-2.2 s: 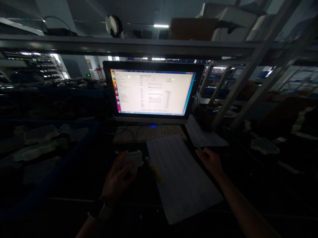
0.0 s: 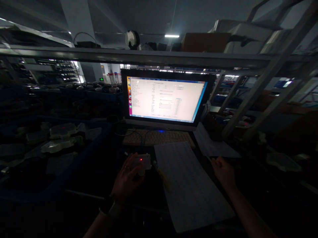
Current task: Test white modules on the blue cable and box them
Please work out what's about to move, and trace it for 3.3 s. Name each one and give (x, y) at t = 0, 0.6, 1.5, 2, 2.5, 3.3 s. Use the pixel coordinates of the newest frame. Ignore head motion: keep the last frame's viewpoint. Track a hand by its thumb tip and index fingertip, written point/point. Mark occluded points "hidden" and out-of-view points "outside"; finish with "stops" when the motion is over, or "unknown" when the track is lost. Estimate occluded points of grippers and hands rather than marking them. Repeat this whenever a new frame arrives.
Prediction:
blue cable: (126, 136) (126, 136) (126, 136) (126, 136) (125, 137) (132, 129)
left hand: (141, 173)/(143, 164) (141, 173)/(143, 165) (141, 173)/(143, 165) (136, 166)/(133, 157) (132, 149)/(127, 153) (137, 159)/(135, 154)

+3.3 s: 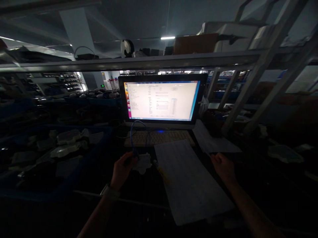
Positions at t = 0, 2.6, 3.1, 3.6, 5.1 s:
blue cable: (132, 132) (135, 134) (135, 134) (106, 133) (110, 140)
yellow marker: (161, 173) (161, 173) (161, 173) (161, 173) (203, 157)
left hand: (137, 159)/(135, 155) (136, 161)/(136, 156) (136, 161)/(136, 156) (125, 156)/(121, 154) (124, 154)/(121, 154)

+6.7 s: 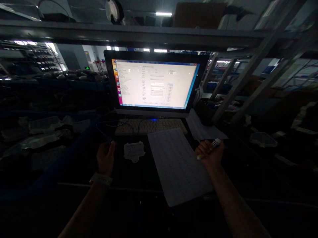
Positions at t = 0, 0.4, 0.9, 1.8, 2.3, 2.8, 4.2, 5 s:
yellow marker: (209, 149) (207, 147) (202, 144) (202, 145) (210, 147) (206, 148) stops
right hand: (221, 138)/(213, 150) (220, 137)/(211, 147) (210, 135)/(203, 134) (205, 136)/(204, 138) (212, 140)/(209, 145) (209, 141)/(210, 149) stops

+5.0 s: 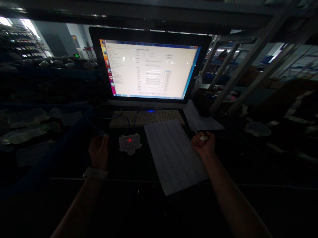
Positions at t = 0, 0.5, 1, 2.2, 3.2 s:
yellow marker: (203, 139) (202, 139) (203, 139) (184, 171) (179, 149)
printed paper sheet: (172, 155) (172, 155) (172, 155) (177, 151) (168, 137)
right hand: (205, 131)/(206, 139) (206, 131)/(206, 139) (206, 130)/(206, 140) (184, 179)/(177, 164) (163, 151)/(169, 154)

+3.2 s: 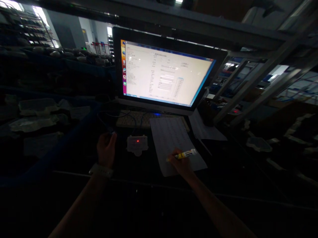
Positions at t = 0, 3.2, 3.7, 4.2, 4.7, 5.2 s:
white module with indicator light: (138, 145) (311, 151) hidden hidden hidden hidden
white module with indicator light: hidden hidden (286, 159) (238, 155) (141, 151) (136, 147)
blue cable: (100, 116) hidden hidden hidden (114, 117) (114, 117)
right hand: (169, 156)/(174, 160) (291, 158)/(306, 157) (292, 155)/(298, 160) (259, 170)/(247, 163) (177, 165)/(176, 152) (193, 163)/(191, 156)

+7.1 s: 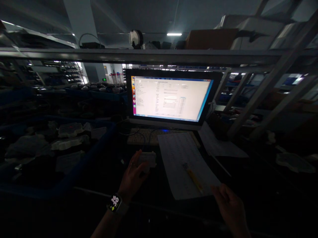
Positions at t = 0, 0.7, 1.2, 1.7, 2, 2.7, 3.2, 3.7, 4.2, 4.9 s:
blue cable: (126, 136) (126, 136) (126, 136) (126, 136) (126, 136) (126, 136) (126, 136) (126, 136) (126, 136) (120, 129)
left hand: (145, 170)/(148, 163) (145, 170)/(147, 163) (146, 171)/(148, 163) (145, 170)/(148, 163) (146, 170)/(147, 163) (146, 170)/(147, 163) (146, 170)/(148, 162) (146, 170)/(148, 161) (142, 165)/(136, 153) (130, 155)/(127, 152)

